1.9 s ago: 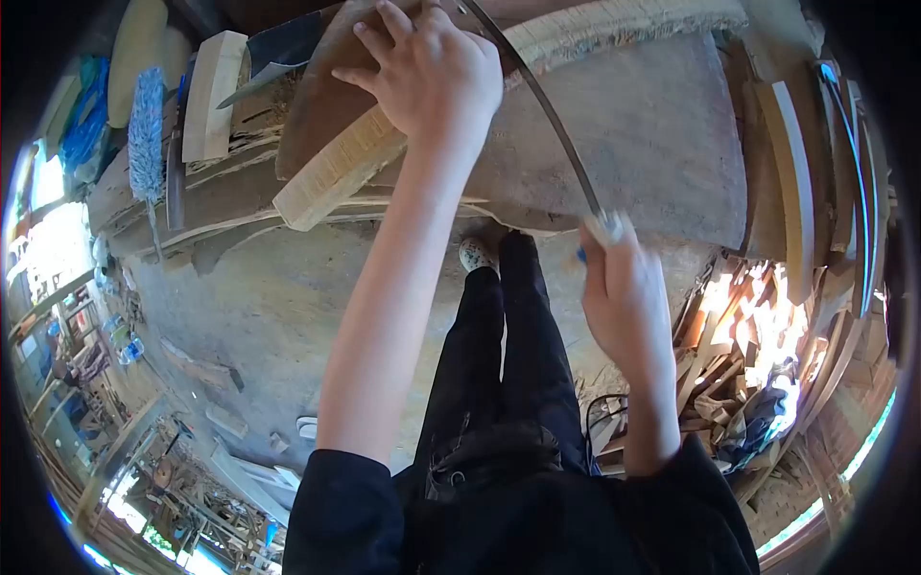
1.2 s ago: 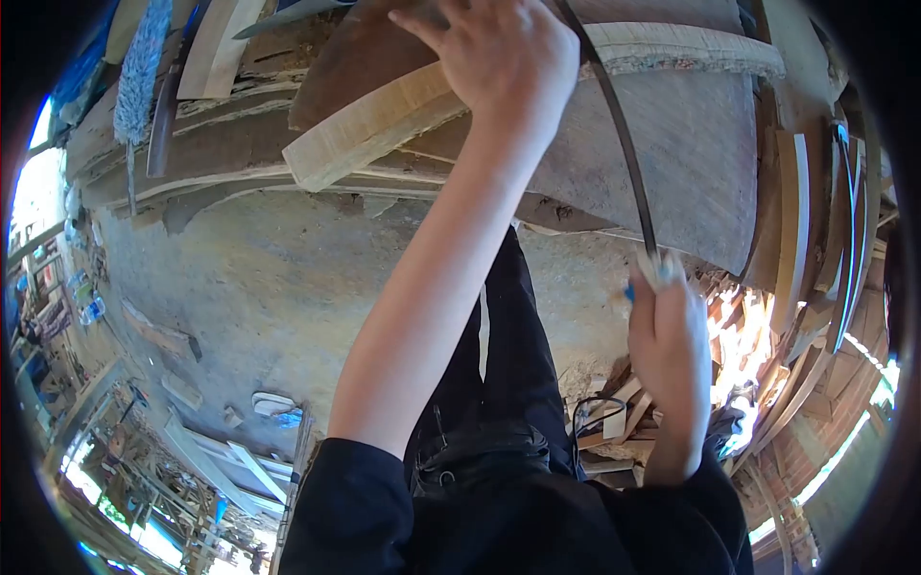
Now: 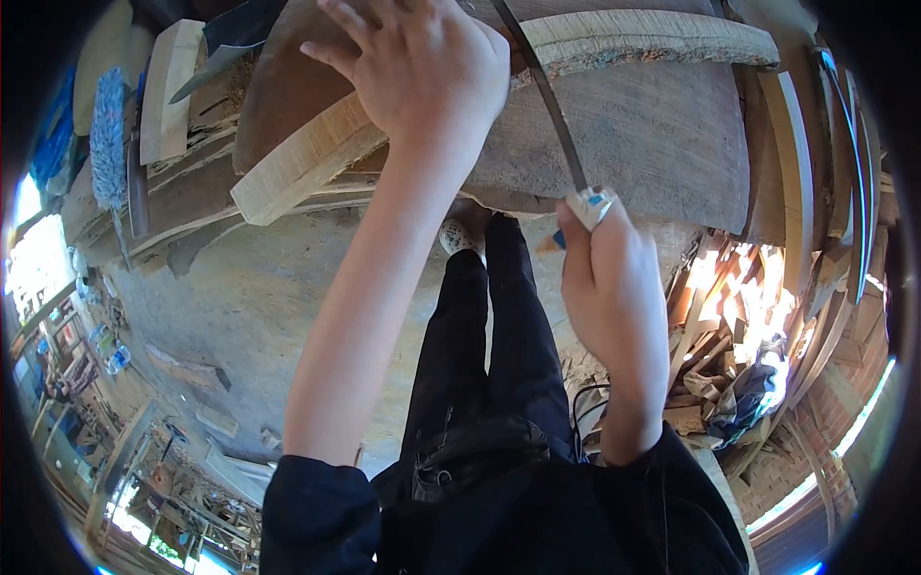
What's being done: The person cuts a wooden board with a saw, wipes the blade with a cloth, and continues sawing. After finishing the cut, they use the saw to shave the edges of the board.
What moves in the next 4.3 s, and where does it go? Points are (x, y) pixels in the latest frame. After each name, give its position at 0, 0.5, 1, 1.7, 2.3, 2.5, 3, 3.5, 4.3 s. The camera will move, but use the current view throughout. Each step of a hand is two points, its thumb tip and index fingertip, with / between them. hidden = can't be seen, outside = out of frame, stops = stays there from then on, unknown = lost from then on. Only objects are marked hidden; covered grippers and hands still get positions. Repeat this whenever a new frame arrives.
long pale wooden board: (530, 52) (526, 51) (519, 58) (520, 60) (527, 62) (521, 57) (510, 45) (501, 40) (560, 142)
saw blade with cloth-wrapped handle: (551, 101) (555, 116) (564, 166) (552, 135) (574, 198) (629, 233) (656, 214) (648, 205) (614, 179)
left hand: (433, 13)/outside (432, 12)/outside (442, 11)/outside (435, 10)/outside (432, 12)/outside (434, 17)/outside outside (468, 3)/(436, 1) (544, 190)/(538, 181)
right hand: (566, 220)/(580, 215) (563, 244)/(578, 237) (576, 313)/(589, 299) (564, 249)/(578, 238) (585, 363)/(589, 358) (613, 368)/(606, 370) (612, 334)/(598, 340) (615, 329)/(605, 332) (602, 316)/(599, 296)

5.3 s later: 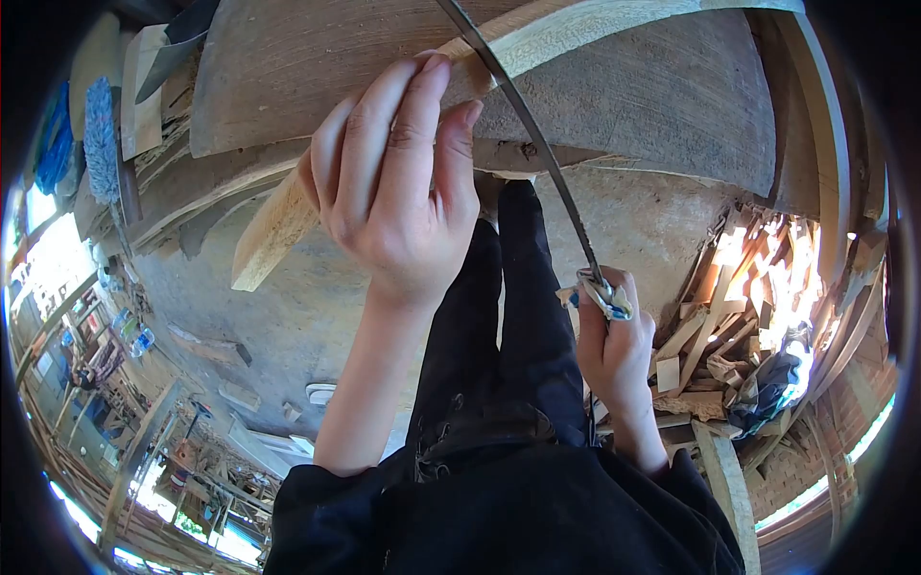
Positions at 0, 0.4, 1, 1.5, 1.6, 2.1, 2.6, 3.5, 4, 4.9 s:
long pale wooden board: (486, 55) (497, 71) (493, 61) (492, 60) (493, 58) (489, 52) (476, 29) outside (463, 8) outside
saw blade with cloth-wrapped handle: (535, 132) (556, 168) (544, 179) (565, 219) (538, 175) (534, 154) (492, 76) (475, 43) (496, 77) (515, 95)
left hand: (476, 103)/(443, 68) (436, 36)/(417, 79) (433, 40)/(421, 73) (438, 38)/(422, 72) (438, 39)/(421, 70) (434, 40)/(420, 69) outside/(389, 49) outside outside/(371, 21) outside
right hand: (583, 294)/(591, 274) (591, 320)/(597, 306) (616, 338)/(621, 312) (597, 339)/(602, 323) (589, 330)/(594, 314) (588, 317)/(593, 299) (549, 233)/(565, 214) (503, 175)/(504, 144) (559, 251)/(554, 215) (560, 297)/(561, 278)

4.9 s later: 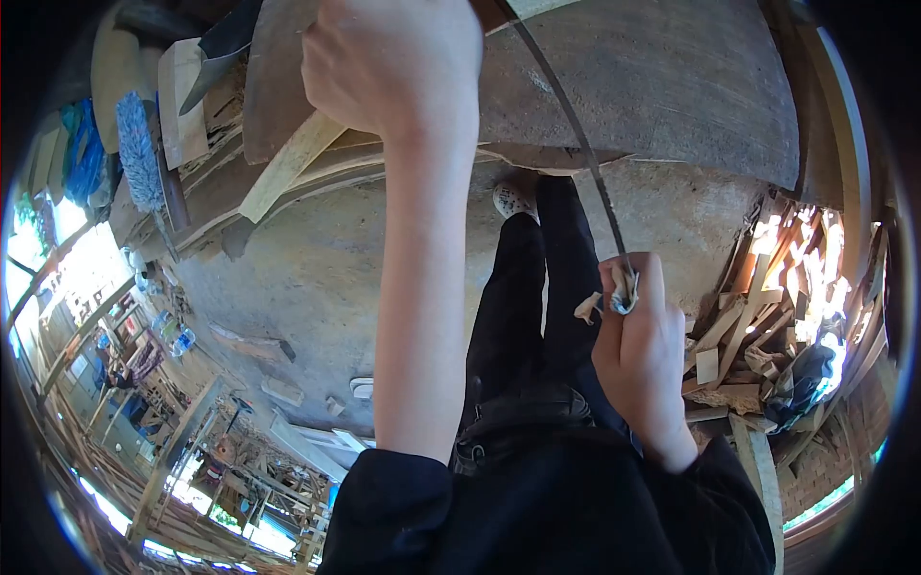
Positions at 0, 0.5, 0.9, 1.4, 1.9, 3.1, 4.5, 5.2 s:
long pale wooden board: (511, 9) (515, 6) (511, 10) (478, 0) (484, 7) (476, 18) (509, 33) (515, 29)
saw blade with cloth-wrapped handle: (564, 103) (553, 84) (563, 94) (490, 18) (484, 11) (519, 134) (529, 121) (547, 113)
left hand: outside/(379, 12) outside/(388, 14) outside/(385, 5) outside/(396, 16) outside/(408, 26) outside/(423, 36) (442, 3)/(432, 34) (442, 18)/(435, 29)
right hand: (611, 288)/(612, 270) (579, 226)/(587, 210) (577, 241)/(596, 213) (547, 175)/(561, 138) (568, 190)/(573, 140) (599, 294)/(608, 276) (594, 293)/(606, 262) (598, 274)/(598, 256)

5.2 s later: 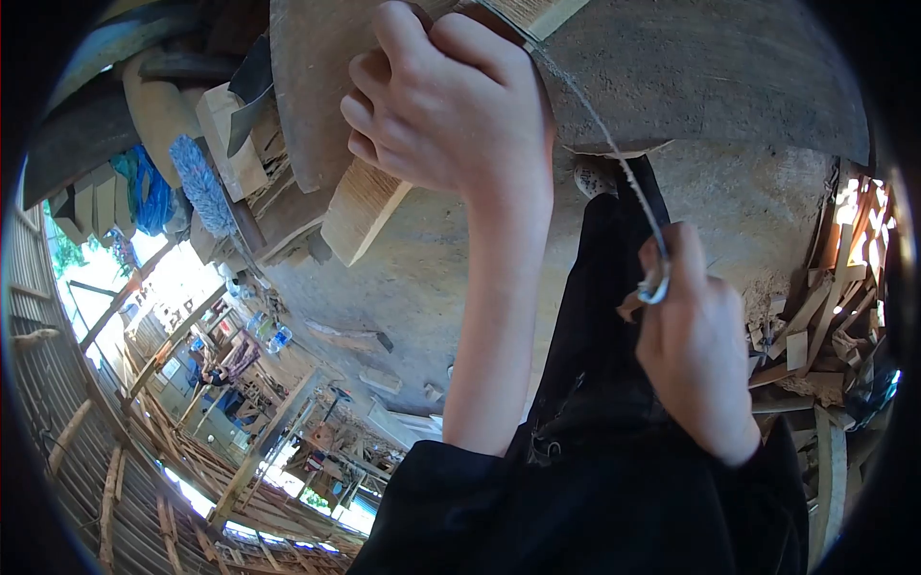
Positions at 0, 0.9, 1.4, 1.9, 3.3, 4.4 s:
long pale wooden board: (511, 17) (529, 21) (514, 27) (497, 29) outside outside
saw blade with cloth-wrapped handle: (583, 101) (678, 287) (619, 158) (723, 160) outside (487, 24)
left hand: (422, 31)/(430, 39) (429, 21)/(446, 38) (435, 24)/(436, 35) outside/(403, 0) outside outside
right hand: (660, 280)/(659, 259) (676, 287)/(676, 262) (692, 332)/(696, 310) (695, 326)/(701, 303) (546, 99)/(579, 103) (590, 173)/(626, 166)

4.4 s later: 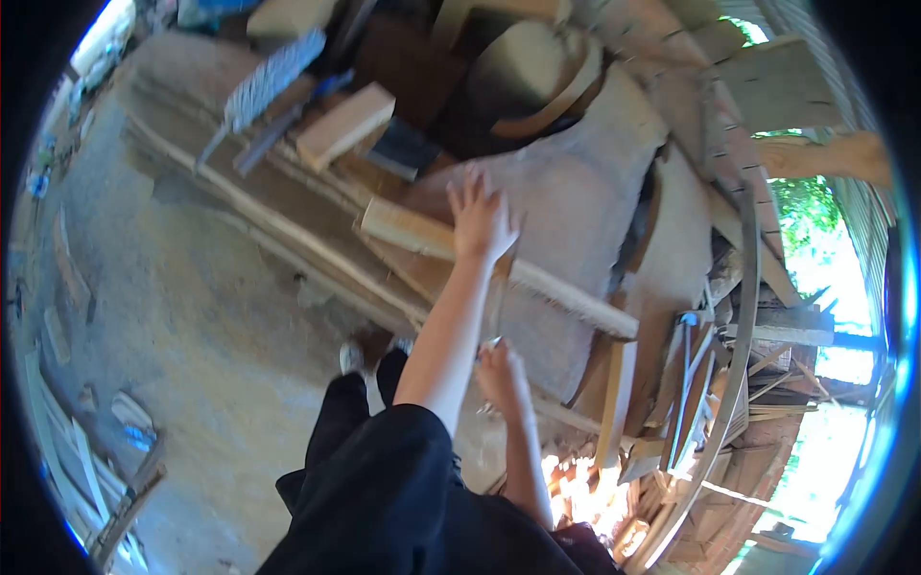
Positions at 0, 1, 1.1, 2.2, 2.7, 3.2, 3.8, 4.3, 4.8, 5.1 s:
long pale wooden board: (507, 267) (528, 271) stops
saw blade with cloth-wrapped handle: (499, 295) (511, 282) (507, 282) (529, 276) (531, 274) (530, 276) (530, 274) (529, 273) (530, 287) (527, 276)
right hand: (483, 350)/(489, 355) (496, 341)/(499, 338) (513, 343)/(517, 340) (531, 345)/(533, 345) stops

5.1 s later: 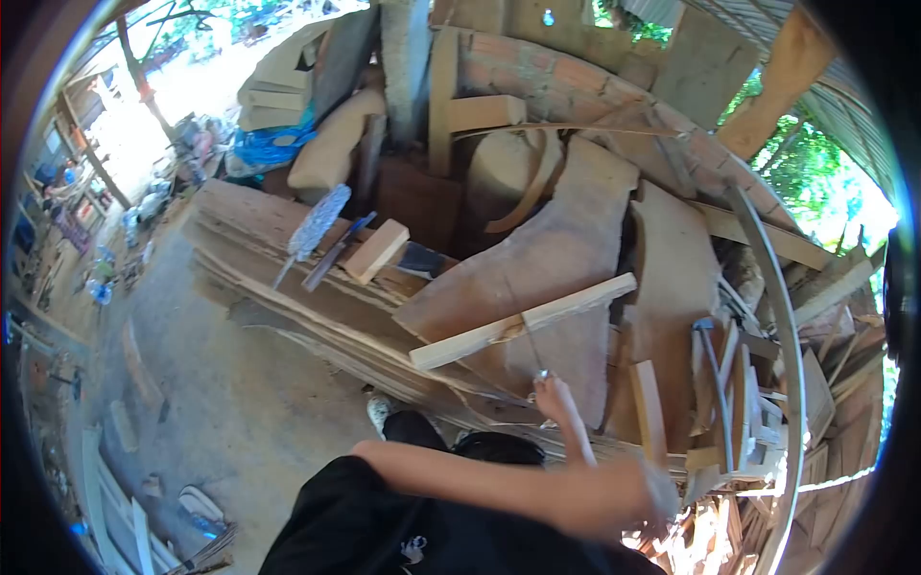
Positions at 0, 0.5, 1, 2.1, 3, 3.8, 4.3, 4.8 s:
long pale wooden board: (525, 321) (527, 321) (525, 322) (529, 319) (537, 300) (529, 322) stops
saw blade with cloth-wrapped handle: (527, 328) (538, 352) (539, 351) (549, 369) (565, 380) (567, 382) (533, 337) (533, 336)
left hand: (634, 541)/(646, 523) (500, 315)/(494, 318) (504, 315)/(497, 316) (507, 316)/(499, 318) (483, 315)/(486, 295) (484, 332)/(484, 328) (478, 324)/(483, 319) (479, 325)/(483, 322)
right hand: (539, 379)/(543, 383) (552, 409)/(558, 409) (556, 405)/(562, 409) (566, 424)/(572, 427) (561, 430)/(559, 437) (572, 440)/(573, 447) (548, 387)/(549, 395) (540, 391)/(541, 399)

